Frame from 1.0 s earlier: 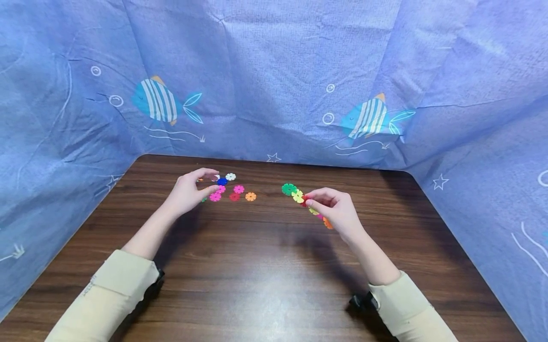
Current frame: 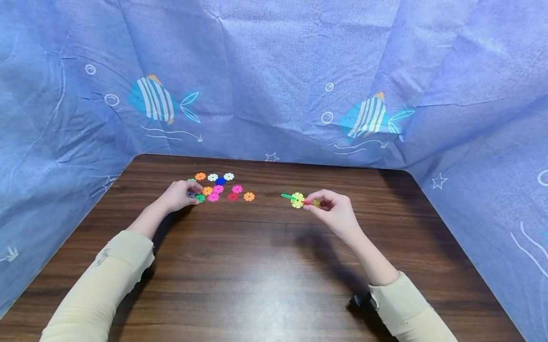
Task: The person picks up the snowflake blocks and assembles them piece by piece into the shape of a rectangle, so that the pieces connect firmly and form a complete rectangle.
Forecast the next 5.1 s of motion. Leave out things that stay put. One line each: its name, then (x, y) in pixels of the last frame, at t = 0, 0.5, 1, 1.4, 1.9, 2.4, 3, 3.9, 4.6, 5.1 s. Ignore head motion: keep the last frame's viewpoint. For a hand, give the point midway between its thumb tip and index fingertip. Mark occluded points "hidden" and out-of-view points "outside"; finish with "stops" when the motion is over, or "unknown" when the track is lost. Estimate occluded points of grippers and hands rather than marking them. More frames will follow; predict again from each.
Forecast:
multicolored snowflake block chain: (307, 202) (307, 203) (305, 204) (305, 203) (303, 203) (303, 200) (301, 199) (302, 202) (298, 202) (299, 217)
green snowflake block: (200, 199) (198, 198) (199, 192) (202, 188) (219, 180) (242, 180) (262, 186) (272, 192) (278, 196) (280, 189)
left hand: (199, 197) (199, 199) (199, 192) (202, 183) (217, 176) (240, 176) (261, 183) (270, 189) (277, 192) (273, 183)
right hand: (307, 206) (305, 206) (302, 206) (300, 206) (299, 204) (299, 199) (299, 197) (291, 198) (290, 204) (292, 203)

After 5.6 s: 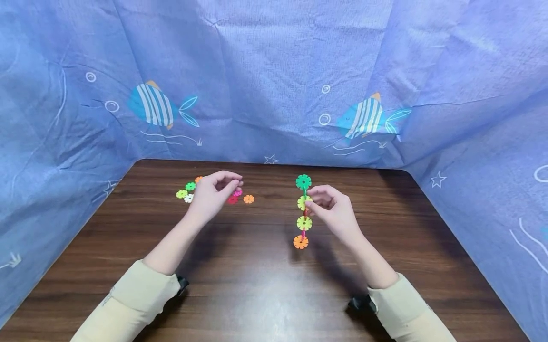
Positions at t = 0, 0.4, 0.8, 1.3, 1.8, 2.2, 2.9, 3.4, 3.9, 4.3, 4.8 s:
multicolored snowflake block chain: (305, 213) (305, 211) (302, 213) (303, 212) (304, 215) (304, 217) (304, 219) (303, 219) (299, 220) (296, 223) (290, 223)
green snowflake block: (303, 182) (311, 182) (313, 184) (314, 185) (313, 187) (311, 188) (310, 190) (311, 190) (309, 191) (305, 194) (298, 193)
pink snowflake block: (213, 200) (213, 200) (213, 200) (213, 200) (214, 202) (213, 203) (213, 200) (218, 193) (235, 198) (247, 195) (261, 192)
left hand: (239, 181) (217, 181) (209, 190) (208, 199) (212, 203) (213, 203) (214, 201) (220, 195) (237, 199) (250, 196) (264, 192)
right hand: (307, 201) (313, 192) (311, 192) (312, 193) (311, 194) (310, 195) (309, 195) (311, 192) (308, 192) (306, 193) (298, 193)

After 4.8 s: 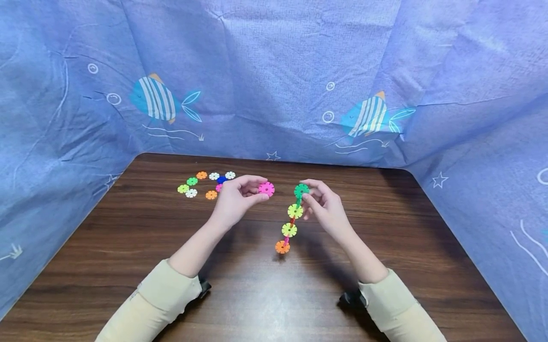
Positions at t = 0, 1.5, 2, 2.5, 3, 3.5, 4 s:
multicolored snowflake block chain: (293, 220) (284, 210) (287, 213) (298, 210) (302, 213) stops
pink snowflake block: (266, 189) (281, 193) (281, 197) (294, 192) (300, 191) stops
left hand: (267, 188) (284, 194) (284, 198) (275, 193) (255, 187) (253, 191) (252, 196)
right hand: (302, 191) (295, 198) (294, 201) (306, 193) stops

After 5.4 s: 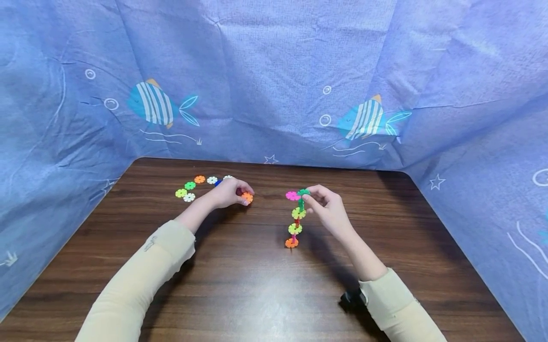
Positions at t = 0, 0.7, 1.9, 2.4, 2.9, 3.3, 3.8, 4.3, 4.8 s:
orange snowflake block: (247, 198) (257, 190) (278, 196) (279, 199) (279, 199) (281, 201) (281, 202) (281, 196) (284, 193)
left hand: (251, 199) (260, 191) (279, 195) (282, 197) (281, 196) (283, 198) (284, 198) (276, 193) (247, 187)

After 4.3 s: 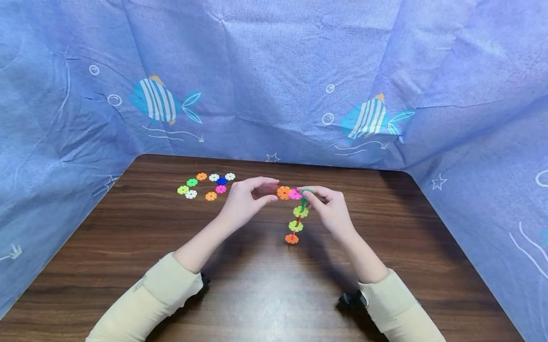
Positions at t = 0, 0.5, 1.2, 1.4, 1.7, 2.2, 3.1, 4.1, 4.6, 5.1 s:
light orange snowflake block: (211, 197) (211, 197) (211, 197) (211, 197) (211, 197) (210, 195) (221, 187) (252, 184) (264, 187) (268, 190)
left hand: (278, 190) (250, 184) (214, 188) (212, 191) (211, 193) (210, 196) (221, 188) (254, 185) (266, 186) (272, 189)

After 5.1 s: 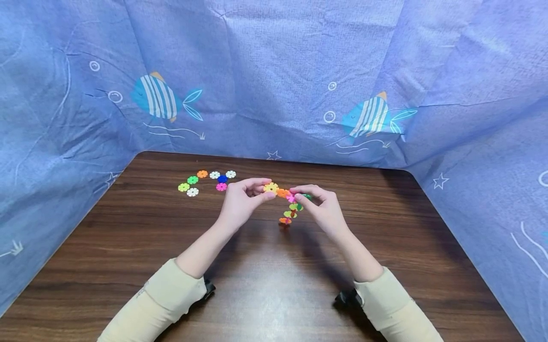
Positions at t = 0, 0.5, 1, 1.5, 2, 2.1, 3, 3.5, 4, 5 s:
multicolored snowflake block chain: (293, 211) (287, 216) (291, 214) (294, 215) (300, 218) (304, 219) (314, 221) stops
green snowflake block: (306, 197) hidden hidden hidden (315, 197) (318, 196) stops
orange snowflake block: (283, 193) (286, 197) (287, 198) (288, 199) (293, 197) (295, 196) (302, 193) stops
light orange snowflake block: (271, 189) (274, 192) (276, 194) (277, 197) (282, 197) (284, 196) (291, 191) stops
left hand: (273, 187) (277, 189) (279, 193) (280, 195) (280, 197) (276, 195) (238, 182) (235, 195) (235, 197) (239, 186)
right hand: (294, 194) (289, 200) (290, 200) (290, 201) (295, 197) (297, 195) (305, 191) stops

